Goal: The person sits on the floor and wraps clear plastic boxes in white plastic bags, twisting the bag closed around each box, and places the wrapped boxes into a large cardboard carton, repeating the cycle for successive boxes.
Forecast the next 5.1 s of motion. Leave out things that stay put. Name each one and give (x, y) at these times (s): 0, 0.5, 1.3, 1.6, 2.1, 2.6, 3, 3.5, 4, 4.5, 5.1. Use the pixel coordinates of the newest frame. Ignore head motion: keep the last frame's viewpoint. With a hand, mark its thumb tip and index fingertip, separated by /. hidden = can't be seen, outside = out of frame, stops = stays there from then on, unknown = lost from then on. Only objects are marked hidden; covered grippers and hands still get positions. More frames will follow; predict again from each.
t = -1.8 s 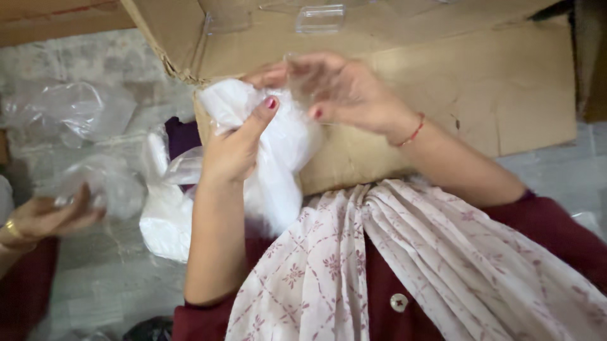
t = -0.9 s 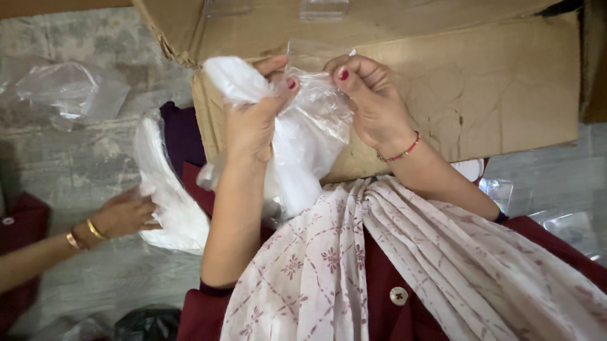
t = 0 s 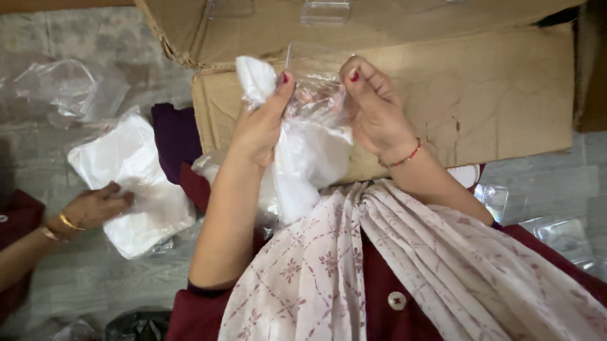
bunch of white plastic bags: (296, 147) (266, 124) (265, 162) (41, 169) (24, 181) (37, 201) (122, 200) (221, 152) (281, 148) (289, 152) (294, 156)
clear plastic box: (319, 70) (319, 70) (309, 168) (195, 137) (128, 124) (86, 135) (34, 149) stops
thin translucent plastic bag: (318, 106) (319, 115) (288, 195) (164, 138) (102, 132) (38, 153) (30, 143) stops
clear plastic box base: (325, 11) (325, 11) (325, 11) (325, 15) (321, 21) (327, 3) outside (319, 14) (280, 92) (295, 111) (312, 110)
clear plastic box lid: hidden hidden hidden hidden hidden hidden hidden (341, 31) (383, 98) (394, 81) (366, 81)
left hand: (289, 83)/(293, 82) (283, 55)/(272, 37) (274, 96)/(276, 103) (63, 154)/(61, 150) (45, 139)/(3, 139) (30, 175)/(7, 166) (117, 173)/(109, 163) (239, 127)/(227, 101) (286, 104)/(292, 72) (289, 115)/(311, 81) (291, 136)/(307, 100)
right hand: (356, 73)/(352, 91) (362, 59)/(369, 57) (332, 128)/(322, 138) (322, 35)/(329, 1) (325, 46)/(336, 37) outside (333, 7)/outside (360, 36)/(362, 31) (396, 80)/(404, 65) (374, 111)/(374, 58) (392, 70)/(349, 44)

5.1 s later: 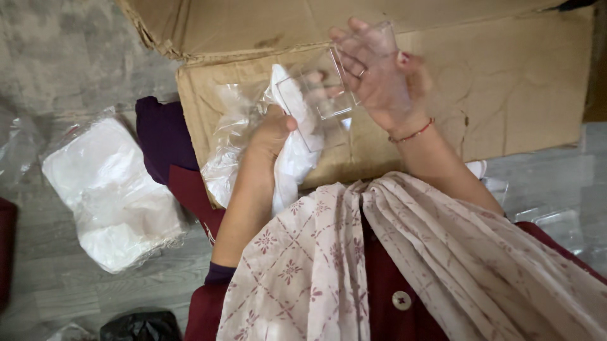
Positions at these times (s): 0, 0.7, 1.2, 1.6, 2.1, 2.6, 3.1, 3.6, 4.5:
bunch of white plastic bags: (294, 147) (296, 150) (296, 148) (246, 144) (279, 154) (290, 162) (274, 120) (295, 150) (33, 197)
clear plastic box base: (313, 98) (325, 100) (320, 99) (374, 59) (374, 59) (374, 59) (374, 59) (389, 118) (117, 87)
clear plastic box lid: (375, 66) (335, 98) (324, 96) (374, 56) (374, 56) (374, 56) (374, 56) (390, 115) (119, 84)
thin translucent plastic bag: hidden hidden hidden hidden (330, 104) (353, 133) (375, 102) (392, 127) (73, 109)
left hand: (291, 127)/(305, 85) (315, 127)/(309, 96) (319, 122)/(313, 97) (245, 106)/(221, 73) (286, 100)/(264, 62) (289, 109)/(304, 101) (325, 52)/(310, 35) (323, 94)/(324, 82) outside
right hand: (405, 55)/(355, 23) (357, 100)/(333, 49) (338, 110)/(328, 42) (321, 105)/(323, 25) (365, 77)/(369, 65) (396, 79)/(382, 101) (421, 63)/(430, 68) (434, 84)/(424, 58) unknown

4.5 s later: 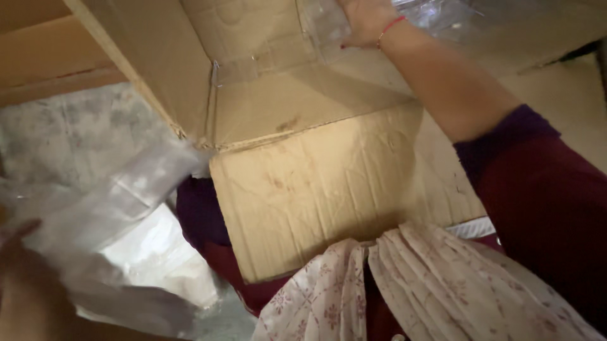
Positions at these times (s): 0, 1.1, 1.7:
bunch of white plastic bags: (85, 294) (309, 252) (314, 236)
clear plastic box base: (156, 175) (84, 319) (84, 319)
clear plastic box lid: (158, 172) (84, 316) (84, 316)
thin translucent plastic bag: (119, 199) (62, 294) (62, 294)
left hand: (51, 241)/(44, 238) (306, 220)/(308, 236) (297, 200)/(289, 166)

